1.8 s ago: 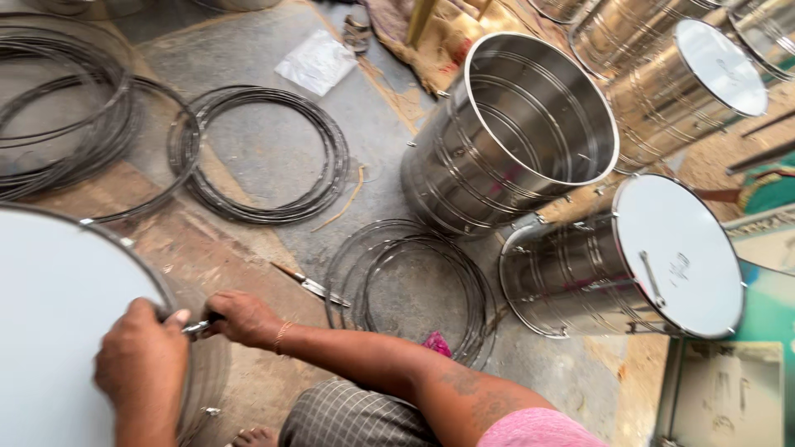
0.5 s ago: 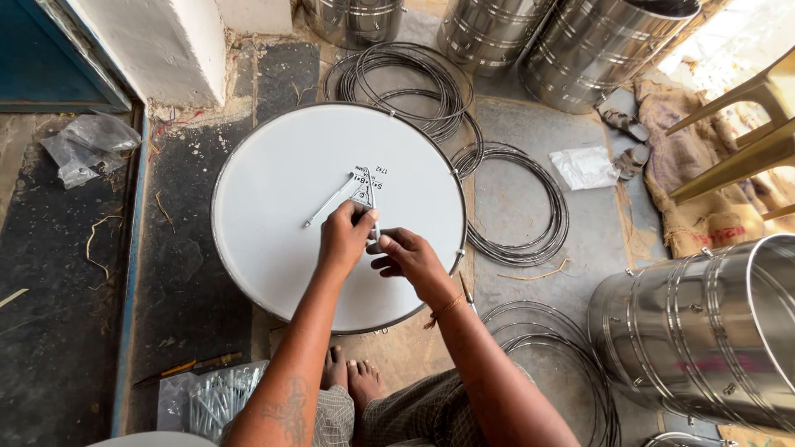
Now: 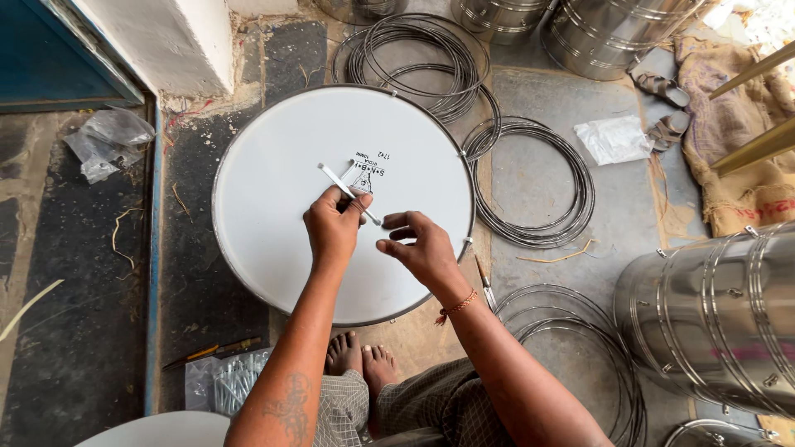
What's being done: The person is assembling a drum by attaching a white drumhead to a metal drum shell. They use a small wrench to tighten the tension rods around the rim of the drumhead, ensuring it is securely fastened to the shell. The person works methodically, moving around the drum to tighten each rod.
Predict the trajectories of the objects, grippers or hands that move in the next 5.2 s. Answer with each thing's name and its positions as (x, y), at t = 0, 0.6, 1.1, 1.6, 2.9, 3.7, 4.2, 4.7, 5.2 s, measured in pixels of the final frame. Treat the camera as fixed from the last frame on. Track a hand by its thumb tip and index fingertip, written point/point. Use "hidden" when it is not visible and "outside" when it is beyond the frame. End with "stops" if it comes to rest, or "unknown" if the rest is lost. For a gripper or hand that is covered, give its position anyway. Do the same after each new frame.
steel drum with white drumhead: (343, 205) (343, 205) (343, 205) (343, 205) (349, 182) (325, 161) (325, 161) (320, 153) (323, 152)
hooked metal tension rod: (350, 195) (350, 185) (392, 171) (381, 164) (457, 263) (452, 208) (445, 208) (438, 207) hidden
left hand: (370, 195)/(364, 199) (372, 189)/(367, 193) (406, 182)/(394, 184) (400, 169)/(388, 182) (244, 239)/(242, 233) (321, 335)/(294, 333) (430, 196)/(422, 200) (441, 200)/(432, 191) (442, 197)/(432, 190)
right hand: (376, 246)/(385, 222) (398, 227)/(392, 205) (398, 214)/(401, 207) (410, 218)/(419, 206) (454, 241)/(453, 250) (451, 200)/(461, 205) (442, 207)/(454, 203) (438, 222)/(441, 214) (422, 240)/(426, 238)

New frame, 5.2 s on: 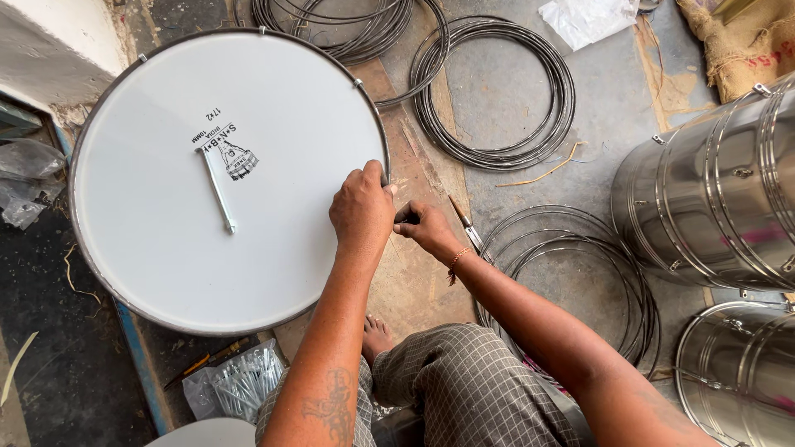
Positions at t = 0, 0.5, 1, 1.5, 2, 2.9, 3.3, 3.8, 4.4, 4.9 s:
steel drum with white drumhead: (229, 181) (228, 182) (229, 180) (230, 178) (229, 177) (226, 179) (224, 183) (218, 195) (214, 232) (214, 232)
hooked metal tension rod: (217, 190) (217, 190) (217, 190) (217, 190) (217, 190) (217, 190) (217, 190) (217, 190) (228, 194) (212, 231)
left hand: (392, 189)/(376, 184) (393, 189)/(380, 182) (396, 188)/(381, 183) (397, 188)/(380, 180) (395, 188)/(379, 182) (393, 189)/(376, 184) (392, 189)/(378, 183) (394, 185)/(380, 181) (257, 210)/(244, 216) (265, 213)/(256, 216)
right hand: (396, 228)/(400, 222) (393, 218)/(399, 212) (393, 213)/(398, 196) (396, 215)/(397, 191) (407, 196)/(408, 176) (399, 215)/(401, 203) (402, 213)/(401, 203) (396, 210)/(398, 201) (368, 191)/(374, 169) (325, 243)/(302, 230)

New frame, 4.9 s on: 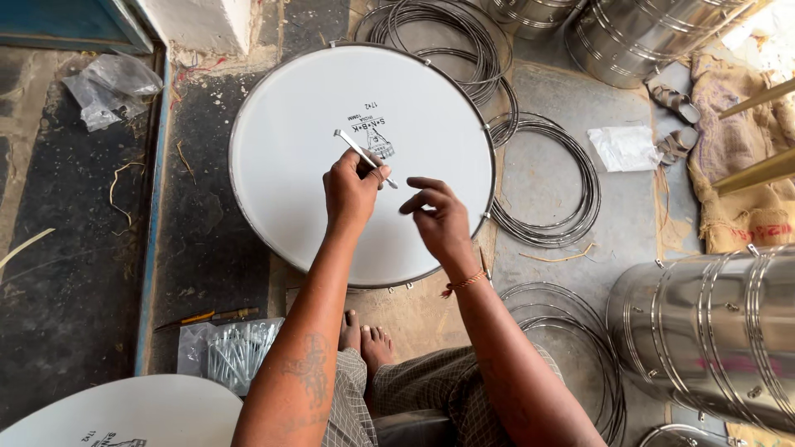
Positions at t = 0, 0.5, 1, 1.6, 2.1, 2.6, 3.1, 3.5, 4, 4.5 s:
steel drum with white drumhead: (361, 165) (361, 165) (361, 165) (361, 165) (361, 165) (349, 163) (348, 151) (336, 140) (354, 149) (354, 149)
hooked metal tension rod: (366, 159) (368, 163) (384, 167) (379, 166) (442, 185) (455, 249) (475, 209) (488, 163) (463, 206) (459, 208)
left hand: (389, 170)/(380, 169) (390, 172)/(381, 171) (402, 182)/(394, 182) (396, 177)/(386, 176) (366, 169)/(358, 178) (250, 217)/(245, 220) (245, 219)/(239, 219) (214, 252)/(199, 254) (361, 186)/(355, 185) (434, 201)/(427, 201)
right hand: (418, 214)/(407, 196) (426, 208)/(408, 187) (398, 214)/(407, 199) (395, 221)/(414, 210) (451, 165)/(442, 175) (459, 234)/(459, 241) (464, 214)/(464, 219) (475, 176)/(481, 180) (462, 205)/(473, 201) (455, 212)/(464, 204)

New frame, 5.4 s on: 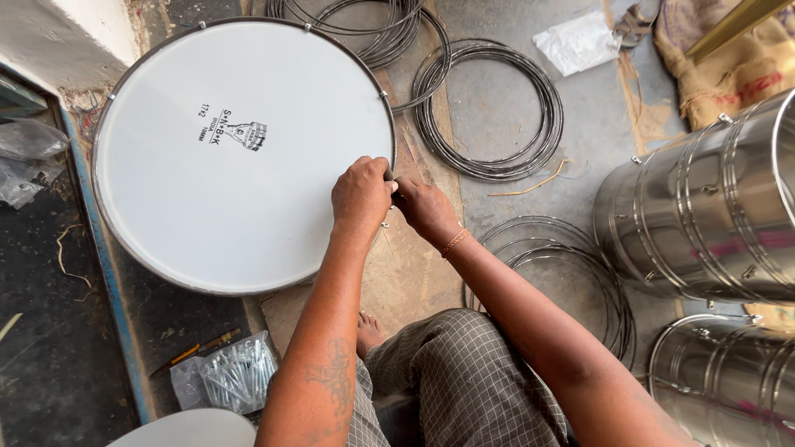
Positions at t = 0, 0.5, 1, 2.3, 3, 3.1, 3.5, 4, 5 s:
steel drum with white drumhead: (244, 156) (243, 151) (241, 153) (238, 153) (234, 155) (235, 156) (236, 162) (236, 163) (269, 161)
hooked metal tension rod: (393, 187) (392, 191) (392, 206) hidden hidden hidden hidden hidden hidden
left hand: (393, 185)/(382, 183) (390, 181)/(376, 182) (391, 181)/(378, 178) (392, 181)/(378, 178) (390, 181)/(375, 178) (390, 185)/(374, 181) (390, 187)/(376, 184) (390, 185)/(377, 180) (388, 174)/(368, 162)
right hand: (393, 199)/(399, 190) (399, 227)/(400, 219) (386, 222)/(392, 206) (386, 217)/(388, 192) (401, 200)/(412, 169) (390, 216)/(396, 185) (384, 217)/(392, 208) (392, 210)/(394, 207) (392, 236)/(392, 218)

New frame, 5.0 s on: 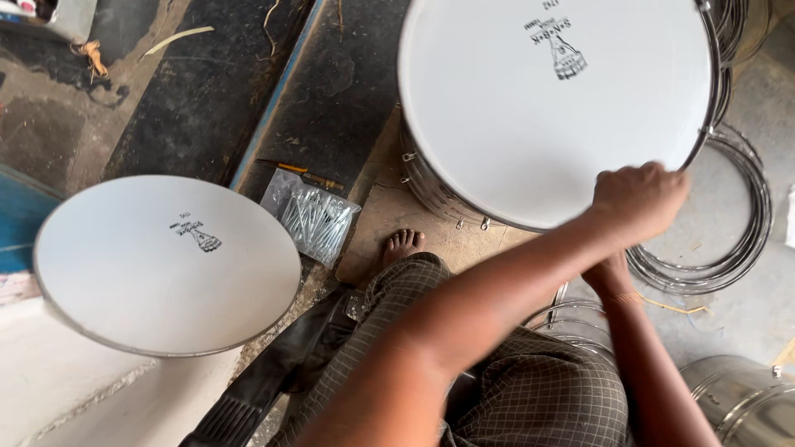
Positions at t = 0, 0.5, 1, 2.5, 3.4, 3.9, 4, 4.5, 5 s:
bunch of metal tension rods: hidden hidden hidden (339, 176) (562, 66) (591, 92) stops
hooked metal tension rod: hidden hidden hidden hidden hidden (576, 35) (588, 48) (557, 141) (548, 123)
left hand: (684, 204)/(673, 178) (316, 129)/(309, 131) (333, 222)/(321, 209) (344, 170)/(336, 163) (564, 24)/(556, 36) (592, 24)/(578, 27) (601, 26)/(587, 35) (570, 131)/(566, 133) (563, 117)/(550, 123)
right hand: (567, 241)/(578, 228) (456, 340)/(456, 316) (467, 319)/(460, 297) (471, 302)/(468, 282) (461, 303)/(463, 285) (449, 299)/(453, 282) (450, 297)/(452, 282) (568, 202)/(581, 175) (554, 195)/(557, 159)

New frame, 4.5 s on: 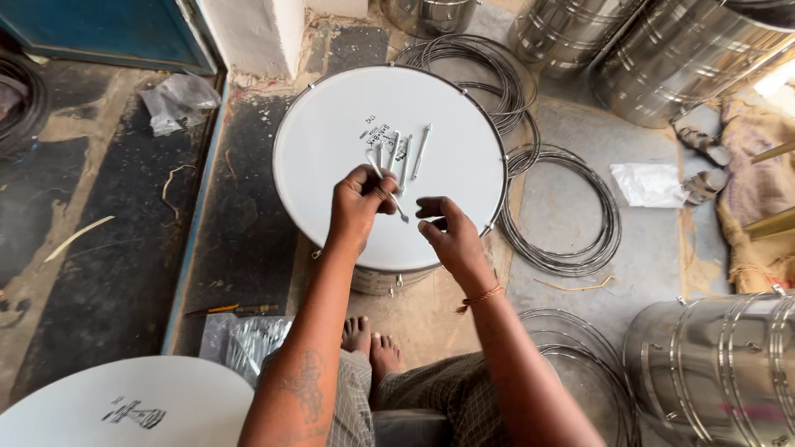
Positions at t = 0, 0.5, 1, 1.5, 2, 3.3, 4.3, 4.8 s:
hooked metal tension rod: (388, 186) (380, 177) (369, 175) (371, 174) (375, 179) (381, 188) stops
left hand: (392, 177)/(391, 179) (387, 170)/(382, 177) (372, 166)/(369, 172) (375, 166)/(373, 172) (382, 170)/(378, 176) (389, 181)/(384, 185) (391, 182)/(384, 187) (386, 179)/(378, 185)
right hand: (422, 225)/(422, 203) (409, 224)/(398, 199) (416, 216)/(408, 189) (395, 212)/(390, 201) (384, 222)/(389, 209) (381, 233)/(404, 226) (376, 240)/(401, 224) (374, 240)/(395, 224)

